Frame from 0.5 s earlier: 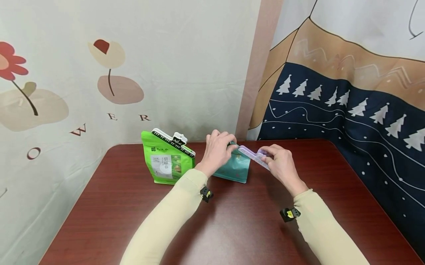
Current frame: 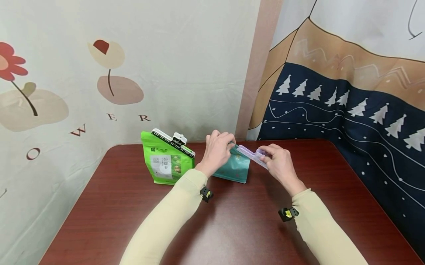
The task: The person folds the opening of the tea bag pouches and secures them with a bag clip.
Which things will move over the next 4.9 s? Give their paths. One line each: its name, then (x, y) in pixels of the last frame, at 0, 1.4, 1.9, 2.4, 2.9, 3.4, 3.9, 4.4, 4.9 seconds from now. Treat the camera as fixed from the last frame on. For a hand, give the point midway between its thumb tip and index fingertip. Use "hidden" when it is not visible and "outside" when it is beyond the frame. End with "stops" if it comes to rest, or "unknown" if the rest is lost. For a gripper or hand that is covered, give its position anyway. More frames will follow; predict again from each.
purple bag clip: (254, 156) (248, 153) (247, 153) (245, 151) (245, 152) (244, 151) stops
left hand: (229, 145) (227, 143) (223, 141) (223, 140) (216, 140) stops
right hand: (254, 152) (248, 150) (248, 150) (246, 149) (246, 149) (245, 148) (244, 147) stops

